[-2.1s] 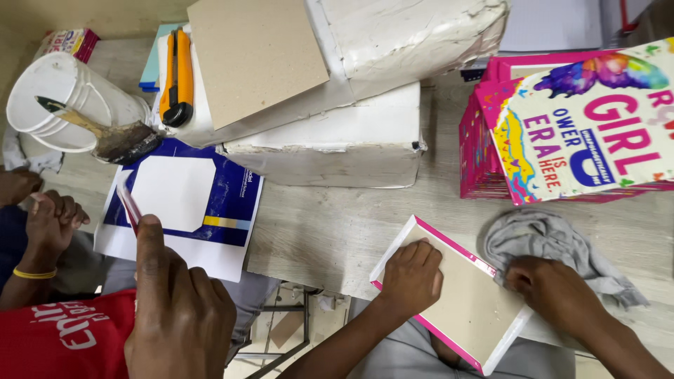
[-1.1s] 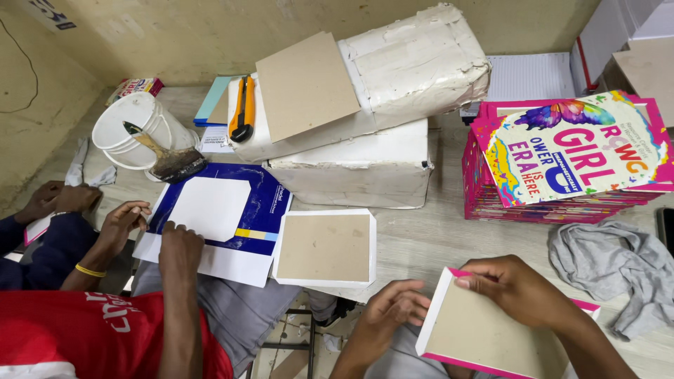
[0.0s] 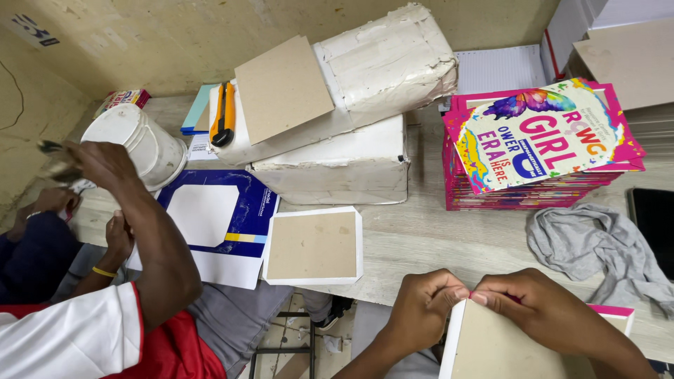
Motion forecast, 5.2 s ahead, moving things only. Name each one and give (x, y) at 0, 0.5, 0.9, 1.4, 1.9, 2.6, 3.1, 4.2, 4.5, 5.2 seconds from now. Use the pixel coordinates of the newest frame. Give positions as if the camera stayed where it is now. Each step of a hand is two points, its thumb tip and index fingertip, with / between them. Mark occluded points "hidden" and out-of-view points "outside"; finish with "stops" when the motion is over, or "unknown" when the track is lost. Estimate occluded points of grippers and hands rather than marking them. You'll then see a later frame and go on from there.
pink-edged cardboard cover: (527, 356) (509, 313) (486, 296) (450, 321) (410, 335) (436, 286) (458, 292) (429, 291) stops
grey cloth rag: (595, 251) (595, 251) (595, 251) (595, 251) (595, 251) (595, 251) (595, 251) (595, 251) (543, 233) (519, 227)
left hand: (464, 293)/(464, 307) (401, 316)/(445, 291) (437, 283)/(412, 311) (464, 306)/(453, 314) (456, 292)/(452, 297) (402, 231)/(399, 251) (439, 242)/(435, 240) (457, 280)/(468, 257) (457, 276)/(463, 263) (441, 286)/(452, 277)
right hand: (477, 302)/(487, 324) (554, 268)/(535, 282) (575, 266)/(540, 254) (478, 303)/(472, 302) (482, 303)/(469, 287) (504, 270)/(510, 311) (501, 244)/(490, 247) (534, 295)/(530, 283) (470, 251)/(464, 255) (465, 246)/(454, 248)

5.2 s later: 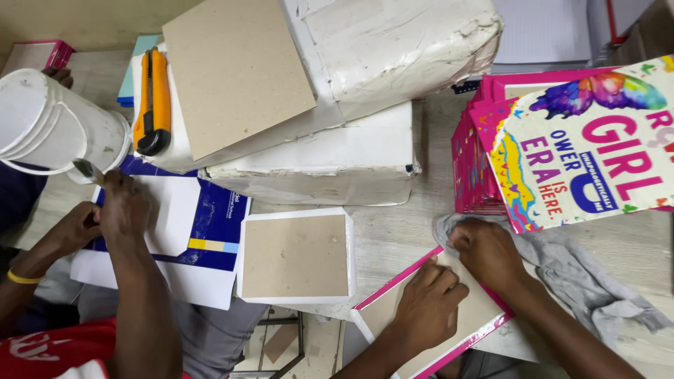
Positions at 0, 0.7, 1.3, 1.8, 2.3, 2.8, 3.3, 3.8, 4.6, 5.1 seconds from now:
pink-edged cardboard cover: (433, 317) (425, 313) (433, 316) (434, 311) (432, 312) (492, 361) outside outside outside (471, 367)
grey cloth rag: (563, 268) (560, 270) (608, 274) (596, 270) stops
left hand: (449, 310)/(463, 301) (445, 312)/(460, 304) (416, 325)/(426, 322) (400, 353)/(390, 327) (377, 348)/(368, 319) (428, 373)/(428, 359) outside (455, 376)/outside (476, 359)/(481, 373) (418, 344)/(430, 363)
right hand: (473, 253)/(461, 257) (478, 279)/(477, 282) (626, 304)/(612, 340) (529, 296)/(523, 295) (514, 338)/(509, 361) (502, 361)/(503, 310) (471, 374)/(461, 370) (465, 365)/(465, 370) (477, 374)/outside (547, 328)/(526, 324)

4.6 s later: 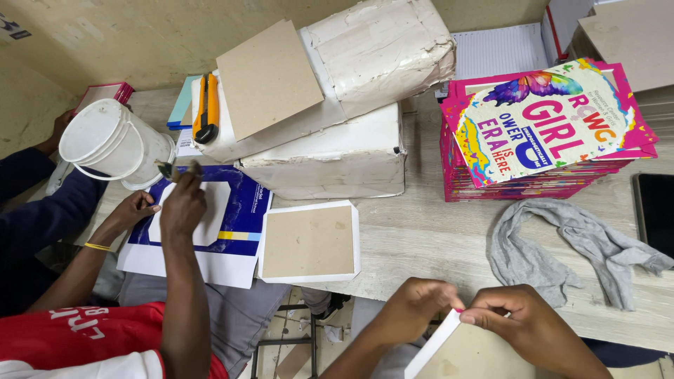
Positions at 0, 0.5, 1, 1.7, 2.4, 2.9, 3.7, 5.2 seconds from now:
pink-edged cardboard cover: (490, 360) (455, 312) (437, 346) (427, 356) (416, 333) (412, 345) (439, 291) (421, 303)
grey cloth rag: (571, 242) (571, 242) (571, 242) (571, 242) (571, 242) (571, 242) (571, 242) (517, 217)
left hand: (453, 295)/(463, 316) (406, 286)/(418, 305) (449, 319)/(442, 327) (432, 308)/(418, 326) (377, 272)/(365, 300) (385, 299)/(355, 302) (448, 264)/(444, 233) (429, 293)/(447, 271)
right hand: (462, 320)/(483, 337) (520, 280)/(504, 280) (454, 313)/(454, 326) (441, 320)/(438, 316) (470, 308)/(476, 336) (466, 322)/(460, 323) (458, 266)/(467, 241) (453, 251)/(440, 253)

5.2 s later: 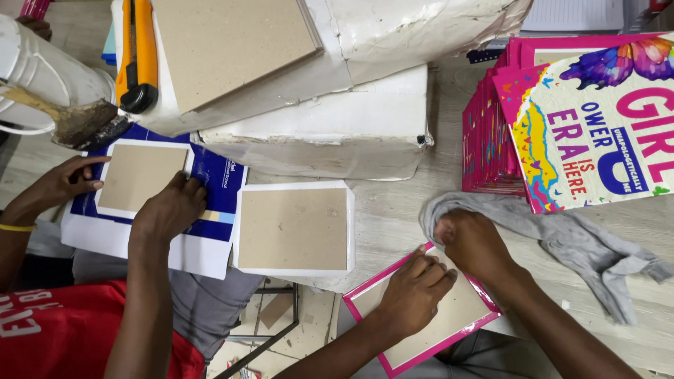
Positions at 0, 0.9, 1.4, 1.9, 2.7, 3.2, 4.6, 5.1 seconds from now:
pink-edged cardboard cover: (421, 310) (419, 306) (511, 272) (504, 267) (525, 289) (515, 280) (505, 321) (484, 285)
grey cloth rag: (558, 237) (662, 280) stops
left hand: (430, 298)/(455, 278) (429, 272)/(431, 248) (483, 314)/(482, 276) (473, 282)/(494, 273) (399, 283)/(397, 259) (398, 278)/(403, 261) (418, 339)/(426, 357) (401, 331)/(418, 335)
right hand: (460, 248)/(445, 249) (495, 314)/(511, 287) (559, 287)/(552, 276) (560, 274)/(542, 262) (605, 341)/(611, 319) (567, 318)/(563, 294) (595, 330)/(575, 315) (644, 301)/(619, 294)

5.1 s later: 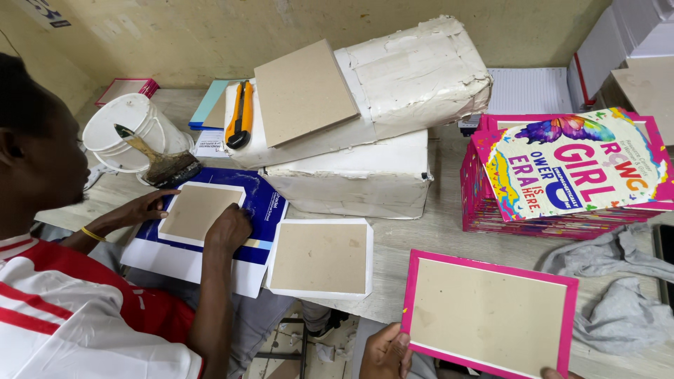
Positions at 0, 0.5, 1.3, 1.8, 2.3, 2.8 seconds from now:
pink-edged cardboard cover: (488, 315) (552, 150) stops
white-edged cardboard cover: (319, 258) (319, 258) (337, 297) (462, 341) (466, 332) (464, 288)
left hand: (412, 338)/(428, 346) (295, 296)/(281, 304) (320, 330)/(306, 316) (374, 319)/(370, 292) (433, 299)/(426, 283) (436, 255)/(436, 237)
right hand: (638, 338)/(619, 336) (637, 273)/(611, 244) (506, 305)/(501, 299) (502, 323)/(502, 318) (495, 323)/(493, 300) (493, 281)/(502, 257)

